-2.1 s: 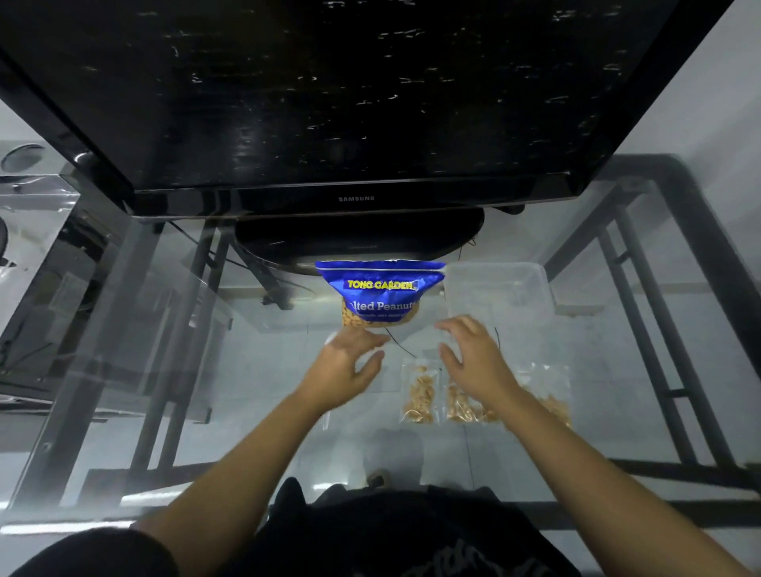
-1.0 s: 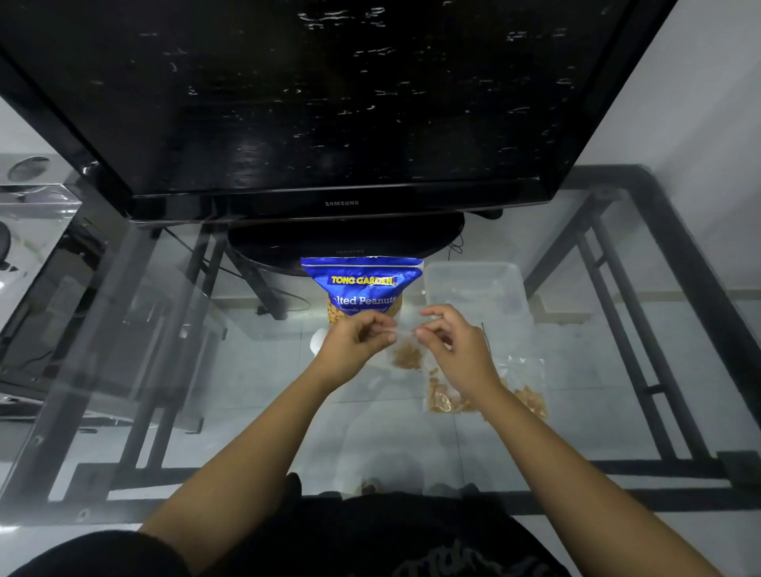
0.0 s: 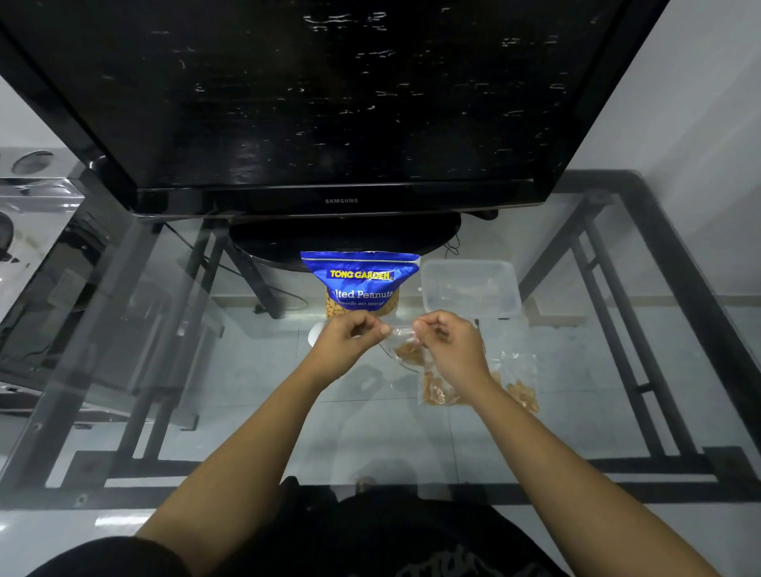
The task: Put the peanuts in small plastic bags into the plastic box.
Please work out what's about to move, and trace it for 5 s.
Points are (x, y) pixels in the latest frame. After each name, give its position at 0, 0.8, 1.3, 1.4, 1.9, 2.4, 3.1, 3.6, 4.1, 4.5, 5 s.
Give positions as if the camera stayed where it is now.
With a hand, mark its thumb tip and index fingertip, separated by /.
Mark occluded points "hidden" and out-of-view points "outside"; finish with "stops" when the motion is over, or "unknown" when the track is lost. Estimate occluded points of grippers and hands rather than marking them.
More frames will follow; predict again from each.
small clear bag of peanuts: (407, 346) (405, 378) (429, 378) stops
small clear bag of peanuts: (438, 387) (434, 380) (453, 376) (458, 374) (458, 374) (428, 381) (444, 381) (457, 381) stops
small clear bag of peanuts: (462, 398) (462, 398) (462, 398) (462, 398) (462, 398) (463, 386) (479, 391) (495, 389) (489, 383) (526, 371) (526, 371)
left hand: (390, 334)/(387, 333) (402, 364)/(388, 343) (443, 351)/(441, 351) (442, 351)/(439, 354) (441, 362)/(431, 365) (416, 368)/(393, 342) (462, 365)/(459, 365) (453, 369)/(442, 376) (440, 369)/(427, 358) (484, 369)/(480, 335) (487, 371)/(478, 362)
right hand: (417, 321)/(415, 324) (443, 352)/(440, 352) (451, 348)/(450, 350) (454, 348)/(452, 352) (457, 342)/(453, 345) (461, 366)/(468, 348) (464, 361)/(465, 362) (471, 361)/(470, 365) (510, 358)/(498, 344) (507, 387)/(505, 356) (509, 389)/(505, 357)

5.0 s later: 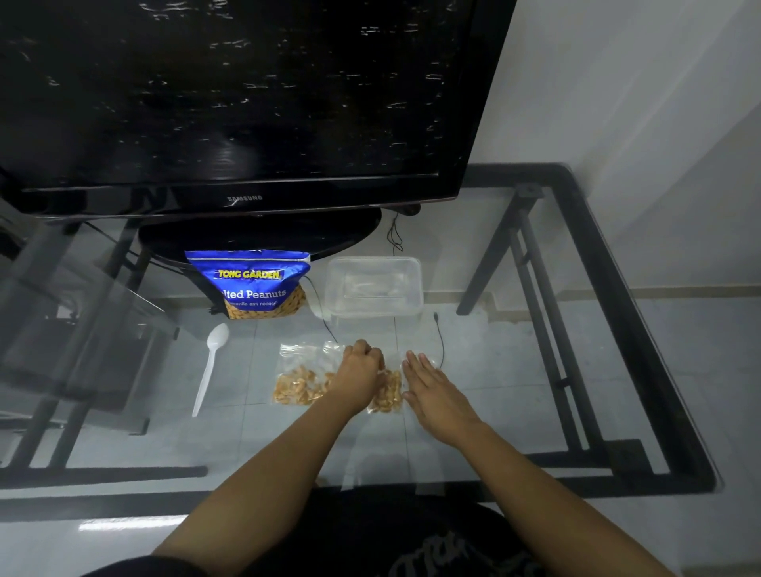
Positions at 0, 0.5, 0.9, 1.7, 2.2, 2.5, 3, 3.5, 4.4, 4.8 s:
small clear bag of peanuts: (385, 387) (388, 391) (389, 395) (366, 379) (368, 389) stops
small clear bag of peanuts: hidden hidden hidden (418, 382) (399, 387) stops
left hand: (385, 369)/(380, 360) (389, 381)/(380, 368) (382, 366)/(381, 370) (359, 369)/(346, 352) (392, 372)/(393, 366) (391, 362)/(392, 361) (388, 362)/(386, 369) (383, 365)/(372, 370) (348, 305)/(321, 291) (347, 298)/(322, 284)
right hand: (404, 387)/(406, 355) (396, 365)/(393, 356) (396, 365)/(394, 369) (422, 374)/(432, 360) (403, 369)/(412, 355) (403, 362)/(400, 359) (400, 362)/(396, 363) (402, 362)/(399, 361) (411, 303)/(427, 281) (410, 296)/(430, 273)

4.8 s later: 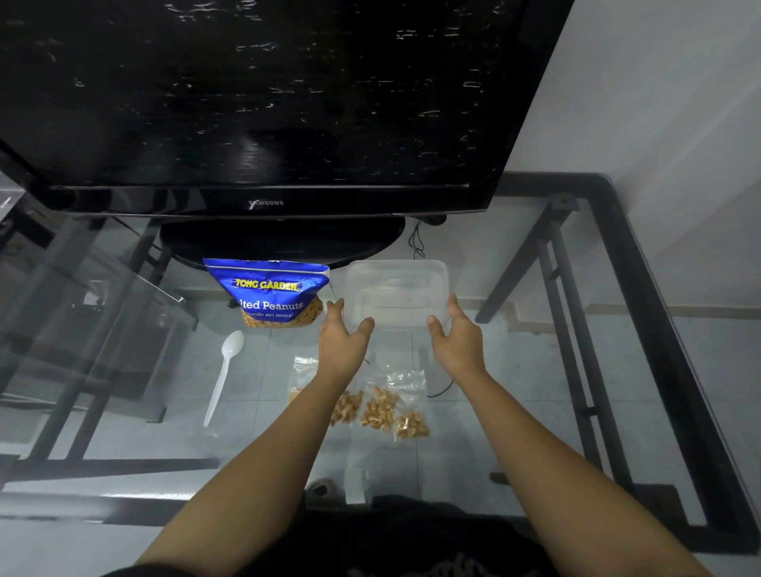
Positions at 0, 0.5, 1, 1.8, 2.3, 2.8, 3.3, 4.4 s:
small clear bag of peanuts: (300, 379) (300, 379) (300, 379) (300, 379) (300, 379) (300, 379) (300, 379) (349, 397)
small clear bag of peanuts: (321, 405) (321, 405) (321, 405) (321, 405) (321, 405) (321, 405) (321, 405) (351, 392)
small clear bag of peanuts: (347, 403) (347, 403) (347, 403) (349, 408) (395, 418) (388, 314) (389, 311) (374, 312)
small clear bag of peanuts: (379, 402) (379, 402) (379, 402) (379, 402) (406, 411) (399, 314) (398, 317) (394, 310)
small clear bag of peanuts: (410, 413) (410, 413) (410, 413) (410, 409) (421, 417) (411, 318) (405, 316) (415, 312)
clear plastic box lid: (398, 293) (439, 283) (488, 300) (485, 306) stops
left hand: (366, 315)/(340, 297) (360, 297)/(347, 286) (341, 310)/(336, 300) (348, 395)/(336, 370) (402, 395)/(389, 398) (379, 301)/(384, 298) (370, 295)/(366, 296) (338, 396)/(326, 376)
right hand: (433, 315)/(455, 291) (478, 290)/(499, 262) (503, 328)/(523, 306) (401, 425)/(401, 406) (419, 422)/(419, 402) (409, 311)/(416, 290) (410, 311)/(417, 297) (361, 400)/(379, 364)

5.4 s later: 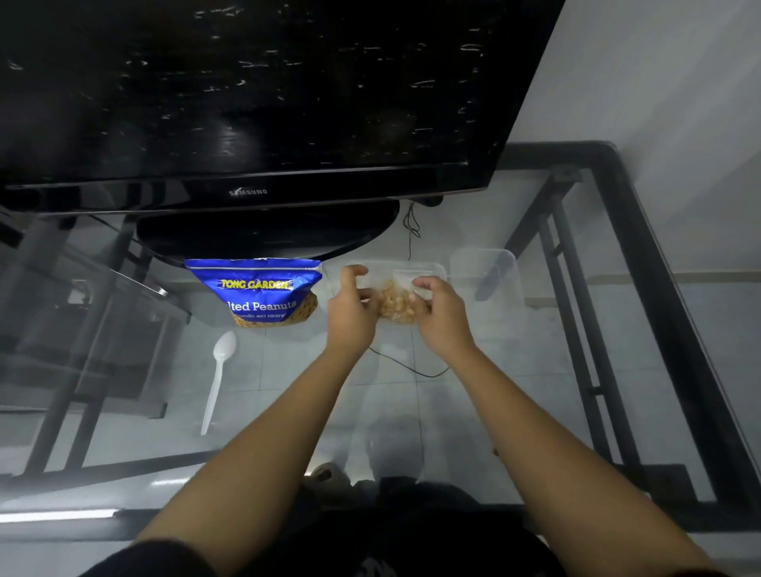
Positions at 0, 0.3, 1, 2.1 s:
clear plastic box lid: (487, 292) (487, 292) (482, 277) (397, 294)
left hand: (376, 295)/(368, 279) (372, 302)/(373, 291) (344, 307)/(342, 284) (340, 299)/(335, 287)
right hand: (414, 295)/(414, 283) (418, 304)/(416, 279) (486, 305)/(524, 282) (447, 285)/(455, 263)

